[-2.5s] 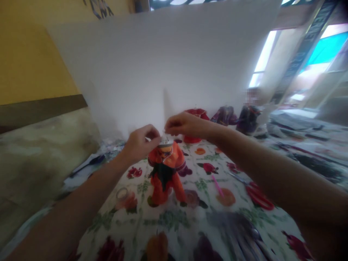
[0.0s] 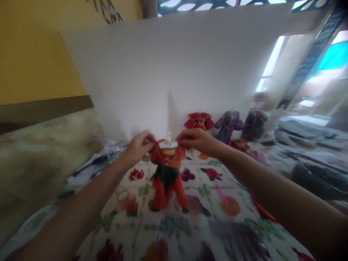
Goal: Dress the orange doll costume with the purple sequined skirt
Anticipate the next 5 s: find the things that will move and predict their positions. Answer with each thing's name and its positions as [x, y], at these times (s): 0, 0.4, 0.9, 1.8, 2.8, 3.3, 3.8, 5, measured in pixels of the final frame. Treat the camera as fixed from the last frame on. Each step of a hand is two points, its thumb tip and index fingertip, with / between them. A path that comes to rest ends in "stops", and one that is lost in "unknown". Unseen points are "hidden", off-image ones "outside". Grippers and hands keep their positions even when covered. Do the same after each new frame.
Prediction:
left hand: [157, 143]/[155, 142] [158, 140]/[158, 140] [164, 139]/[160, 139] [158, 138]/[158, 138] [155, 138]/[155, 138] [155, 137]/[152, 137] [160, 145]/[156, 144] [161, 168]/[159, 169]
right hand: [177, 143]/[177, 144] [177, 139]/[176, 142] [176, 137]/[178, 140] [176, 134]/[177, 138] [173, 147]/[173, 143] [173, 145]/[174, 143] [178, 140]/[175, 140] [177, 143]/[174, 142]

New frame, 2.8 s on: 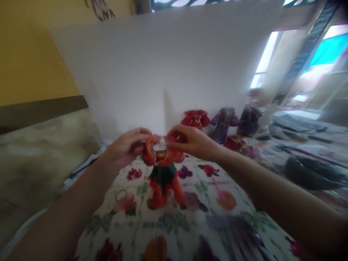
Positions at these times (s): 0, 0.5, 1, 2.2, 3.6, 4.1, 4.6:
orange doll costume jacket: [163, 152] [162, 153] [166, 152] [166, 153] [159, 156] [155, 157] [158, 155]
left hand: [151, 137]/[151, 136] [149, 135]/[147, 135] [156, 144]/[151, 143] [157, 166]/[156, 167] [145, 149]/[148, 150] [148, 153]/[147, 152] [152, 159]/[152, 147]
right hand: [168, 145]/[169, 141] [168, 143]/[169, 141] [173, 137]/[171, 138] [173, 140]/[169, 140] [165, 149]/[165, 132] [159, 152]/[160, 137] [159, 151]/[159, 138]

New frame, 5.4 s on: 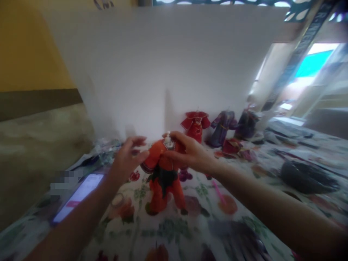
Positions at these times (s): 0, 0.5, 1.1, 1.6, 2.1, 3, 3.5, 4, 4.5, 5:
orange doll costume jacket: [161, 155] [168, 158] stops
purple sequined doll skirt: [237, 238] [237, 238] [237, 238] [237, 238] [237, 238] [261, 241] [270, 230] [253, 212] [242, 222] [238, 230]
left hand: [148, 150]/[146, 140] [165, 146]/[163, 140] [168, 157]/[164, 140] [164, 162]/[159, 137] unknown
right hand: [165, 153]/[164, 138] [169, 154]/[166, 133] [176, 147]/[172, 141] [180, 148]/[176, 137] [225, 192]/[217, 187] [244, 215]/[245, 218] [254, 192]/[253, 194] [248, 176]/[249, 178] [248, 191]/[247, 191] [245, 194]/[241, 194]

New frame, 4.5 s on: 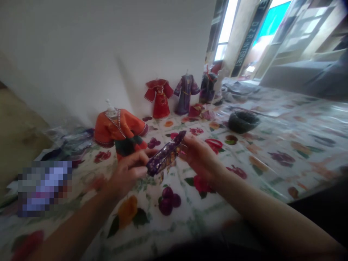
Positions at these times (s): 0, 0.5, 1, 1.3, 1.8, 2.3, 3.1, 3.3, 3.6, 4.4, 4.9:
purple sequined doll skirt: [166, 155] [164, 161] [164, 159] [166, 159] [167, 157] [166, 157] [163, 153] [161, 153] [156, 154] [143, 155] [122, 164]
left hand: [149, 169]/[147, 169] [143, 162]/[143, 162] [151, 158]/[152, 159] [154, 158]/[153, 162] [153, 155]/[153, 161] [153, 156]/[154, 160] [140, 152]/[146, 158] unknown
right hand: [185, 137]/[184, 138] [187, 141]/[186, 142] [173, 166]/[175, 168] [173, 164]/[175, 166] [176, 160]/[178, 162] [174, 160]/[176, 163] [183, 158]/[184, 158] [214, 131]/[214, 133] [248, 109]/[249, 111] [169, 155]/[162, 150] [153, 158]/[157, 161]

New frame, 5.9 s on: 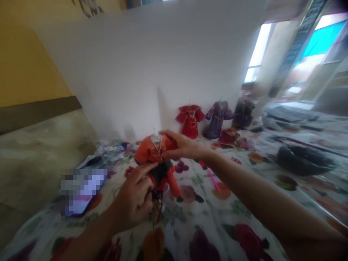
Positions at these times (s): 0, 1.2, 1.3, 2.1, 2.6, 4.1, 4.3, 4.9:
orange doll costume jacket: [155, 150] [154, 150] [154, 150] [156, 148] [158, 147] [165, 142] [162, 143] [158, 146]
purple sequined doll skirt: [157, 202] [162, 200] [162, 199] [160, 201] [166, 198] [179, 165] [171, 170] [149, 180]
left hand: [147, 195]/[151, 195] [152, 186]/[156, 187] [153, 186]/[156, 186] [152, 187]/[155, 186] [154, 180]/[155, 182] [169, 153]/[166, 153] [156, 159]/[154, 160] [138, 168]/[140, 169]
right hand: [162, 156]/[158, 135] [161, 155]/[154, 135] [161, 155]/[154, 135] [158, 157]/[158, 130] [161, 156]/[159, 129] [164, 152]/[164, 126] [163, 153]/[163, 126] [160, 154]/[160, 127]

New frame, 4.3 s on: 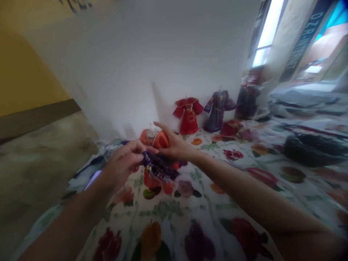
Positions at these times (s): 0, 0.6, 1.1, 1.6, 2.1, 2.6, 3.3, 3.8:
purple sequined doll skirt: [160, 167] [140, 178] [128, 179] [117, 191] [133, 174] [142, 169] [146, 174] [144, 174]
left hand: [144, 157]/[143, 158] [130, 167]/[132, 168] [126, 169]/[126, 169] [115, 174]/[113, 176] [115, 169]/[116, 167] [126, 164]/[124, 162] [132, 173]/[141, 168] [133, 170]/[140, 169]
right hand: [154, 150]/[155, 123] [152, 151]/[152, 124] [150, 150]/[149, 117] [135, 185]/[127, 175] [147, 173]/[148, 173] [153, 164]/[156, 164] [150, 164]/[154, 163] [147, 167]/[150, 166]

